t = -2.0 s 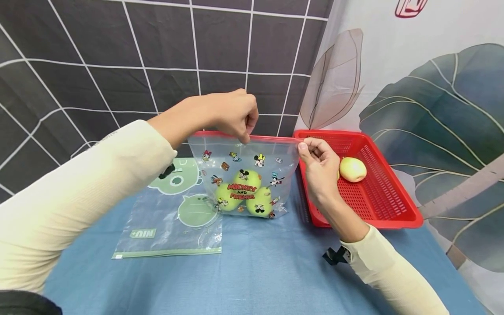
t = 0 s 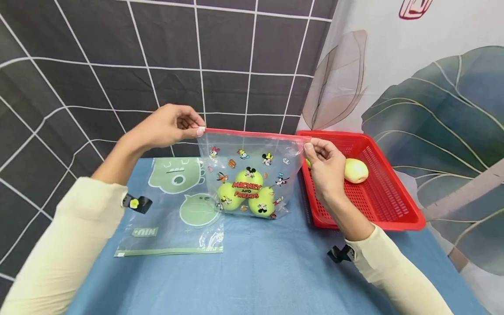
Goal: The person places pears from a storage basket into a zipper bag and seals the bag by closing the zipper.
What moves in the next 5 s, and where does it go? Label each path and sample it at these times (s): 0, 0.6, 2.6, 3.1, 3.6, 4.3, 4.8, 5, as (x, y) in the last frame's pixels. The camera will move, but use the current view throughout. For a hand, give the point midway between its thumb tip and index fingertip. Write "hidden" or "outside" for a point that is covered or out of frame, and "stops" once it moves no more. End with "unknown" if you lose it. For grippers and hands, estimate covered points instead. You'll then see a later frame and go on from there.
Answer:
Mickey zipper bag of pears with red seal: (250, 175) (244, 173) (111, 184) (134, 180) (134, 181) (130, 184) stops
clear zipper bag with green cartoon print: (176, 207) (176, 207) (176, 207) (176, 207) (176, 207) (182, 206) (222, 205) (237, 204)
left hand: (205, 131) (194, 127) unknown
right hand: (310, 143) (304, 144) (167, 142) (197, 155) (223, 182) (196, 224) (237, 225) (252, 224)

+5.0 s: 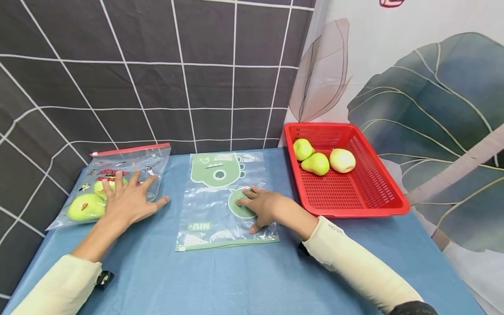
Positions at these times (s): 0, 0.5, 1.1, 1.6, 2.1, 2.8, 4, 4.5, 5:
clear zipper bag with green cartoon print: (228, 199) (228, 197) (229, 197) (228, 196) (228, 196) (227, 195) (235, 163) stops
green pear: (316, 164) (316, 164) (316, 164) (316, 164) (316, 164) (316, 164) (317, 166) (318, 163) (322, 147)
left hand: (163, 187) (167, 186) (220, 213) (234, 246) (232, 242) (229, 236) (247, 122) (239, 122) (240, 119)
right hand: (244, 218) (246, 213) (263, 181) (310, 152) (326, 155) (320, 160) (321, 162) (323, 160) (330, 144)

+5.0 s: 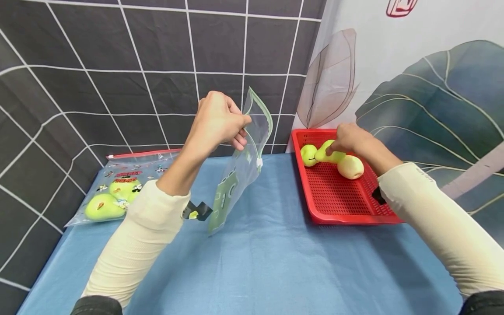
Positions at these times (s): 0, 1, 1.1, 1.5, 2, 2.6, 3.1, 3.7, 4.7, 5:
green pear: (329, 153) (318, 106) (314, 103) (305, 87) (286, 82) (267, 109) (240, 179) (239, 181) stops
left hand: (249, 124) (251, 123) (251, 123) (250, 121) (253, 121) (253, 121) (252, 116) stops
right hand: (337, 150) (325, 106) (324, 102) (316, 86) (300, 83) (276, 104) (278, 102) (297, 101) (315, 138) (316, 147)

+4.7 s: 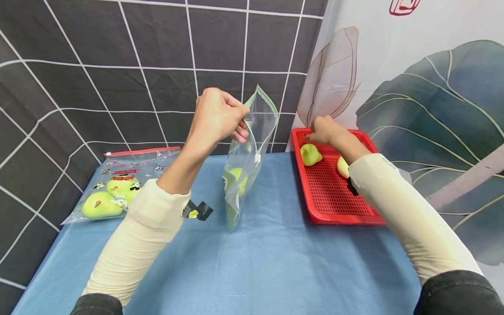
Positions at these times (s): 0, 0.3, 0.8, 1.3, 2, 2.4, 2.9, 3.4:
green pear: (310, 155) (310, 155) (310, 157) (311, 159) (313, 158) (316, 149) (316, 126) (303, 95)
right hand: (315, 137) (316, 146) (315, 149) (312, 154) (317, 154) (320, 145) (321, 118) (313, 86)

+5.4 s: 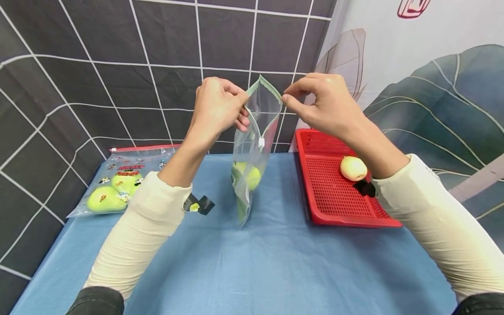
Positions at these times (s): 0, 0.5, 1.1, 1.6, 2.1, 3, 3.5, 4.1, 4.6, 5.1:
clear zipper bag with green cartoon print: (254, 151) (256, 147) (254, 144) (249, 142) (246, 146) stops
green pear: (252, 178) (256, 174) (254, 182) (250, 186) (244, 190) stops
pale yellow pear: (354, 168) (354, 168) (354, 168) (354, 168) (354, 168) (353, 168) (350, 169) (340, 168) (337, 163) (329, 149)
left hand: (248, 98) (248, 99) (250, 90) (242, 87) (240, 93) (243, 98) stops
right hand: (290, 96) (295, 99) (300, 101) (318, 111) (344, 139) (353, 165) (350, 167) (340, 164) (338, 162) (336, 151)

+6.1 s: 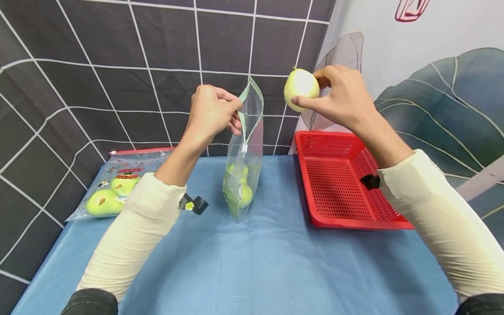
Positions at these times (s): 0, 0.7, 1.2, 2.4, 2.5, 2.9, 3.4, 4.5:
clear zipper bag with green cartoon print: (244, 151) (245, 153) (245, 157) (241, 161) (240, 161) (239, 162) (236, 161) (239, 146)
green pear: (243, 196) (243, 196) (242, 196) (231, 202) (231, 202) (232, 202) (231, 203) hidden
pale yellow pear: (302, 90) (257, 83) (256, 98) (246, 185) (246, 185) (246, 185) (245, 183) hidden
left hand: (242, 105) (244, 104) (238, 106) (240, 106) (241, 106) (239, 105) (222, 103) (215, 101)
right hand: (306, 90) (262, 84) (261, 96) (268, 117) (266, 123) (252, 159) (266, 146) (285, 104)

